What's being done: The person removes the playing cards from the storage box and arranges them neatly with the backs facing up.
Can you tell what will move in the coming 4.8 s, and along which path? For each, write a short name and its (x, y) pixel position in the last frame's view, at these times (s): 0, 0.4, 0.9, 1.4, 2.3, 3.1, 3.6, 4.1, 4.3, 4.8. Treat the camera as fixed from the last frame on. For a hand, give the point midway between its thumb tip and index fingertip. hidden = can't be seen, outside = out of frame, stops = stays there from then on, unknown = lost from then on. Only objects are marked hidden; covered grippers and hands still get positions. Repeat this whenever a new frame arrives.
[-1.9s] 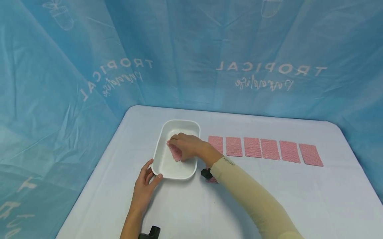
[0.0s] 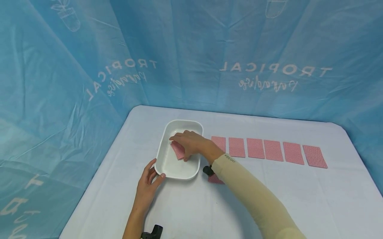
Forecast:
red-backed playing card: (179, 150) (181, 149) (182, 148) (183, 143) (195, 141) (205, 144) (216, 150) (221, 154) (224, 157) (229, 162)
right hand: (177, 151) (178, 149) (181, 149) (181, 145) (193, 142) (204, 146) (214, 151) (220, 156) (222, 158) (226, 163)

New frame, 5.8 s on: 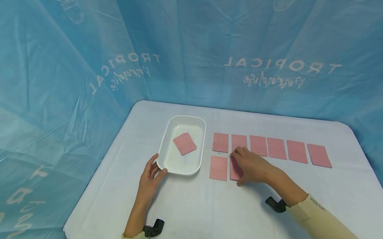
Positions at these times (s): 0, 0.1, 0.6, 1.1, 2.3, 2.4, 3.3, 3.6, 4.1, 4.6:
right hand: (234, 171) (235, 171) (229, 162) (222, 153) (188, 146) (188, 146) (182, 144) stops

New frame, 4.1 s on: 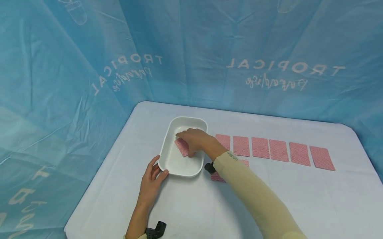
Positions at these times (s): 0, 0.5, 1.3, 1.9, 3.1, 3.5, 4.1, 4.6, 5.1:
red-backed playing card: (183, 147) (184, 146) (185, 145) (189, 139) (211, 145) (220, 146) (236, 151) (242, 157) (249, 163)
right hand: (183, 146) (182, 146) (184, 146) (187, 140) (209, 146) (217, 147) (232, 152) (239, 158) (246, 164)

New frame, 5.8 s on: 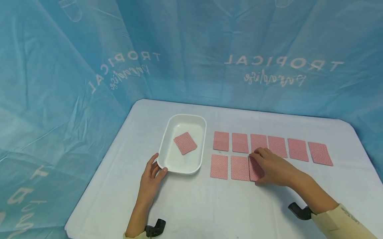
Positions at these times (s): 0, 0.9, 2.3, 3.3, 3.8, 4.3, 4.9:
right hand: (253, 171) (253, 167) (225, 139) (195, 140) (187, 141) (187, 142) (184, 143)

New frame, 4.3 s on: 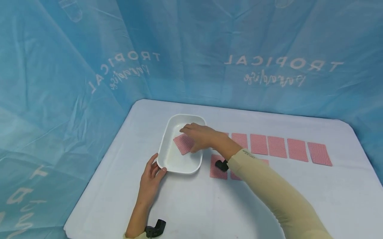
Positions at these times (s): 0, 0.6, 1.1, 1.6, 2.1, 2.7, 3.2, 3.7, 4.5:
red-backed playing card: (184, 143) (182, 144) (183, 145) (184, 144) (185, 143) (192, 140) (206, 140) (218, 143) (235, 149)
right hand: (186, 142) (184, 143) (185, 144) (183, 143) (185, 143) (191, 140) (204, 141) (215, 145) (233, 149)

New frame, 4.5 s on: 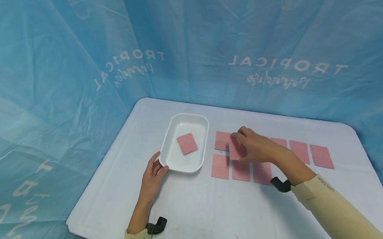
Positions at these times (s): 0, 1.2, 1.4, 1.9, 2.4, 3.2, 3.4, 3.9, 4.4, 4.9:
red-backed playing card: (238, 149) (256, 157) (262, 159) (270, 164) (279, 169) (284, 174) stops
right hand: (236, 150) (254, 158) (259, 160) (267, 165) (275, 170) (281, 176) (277, 172) (259, 159) (249, 151) (236, 147)

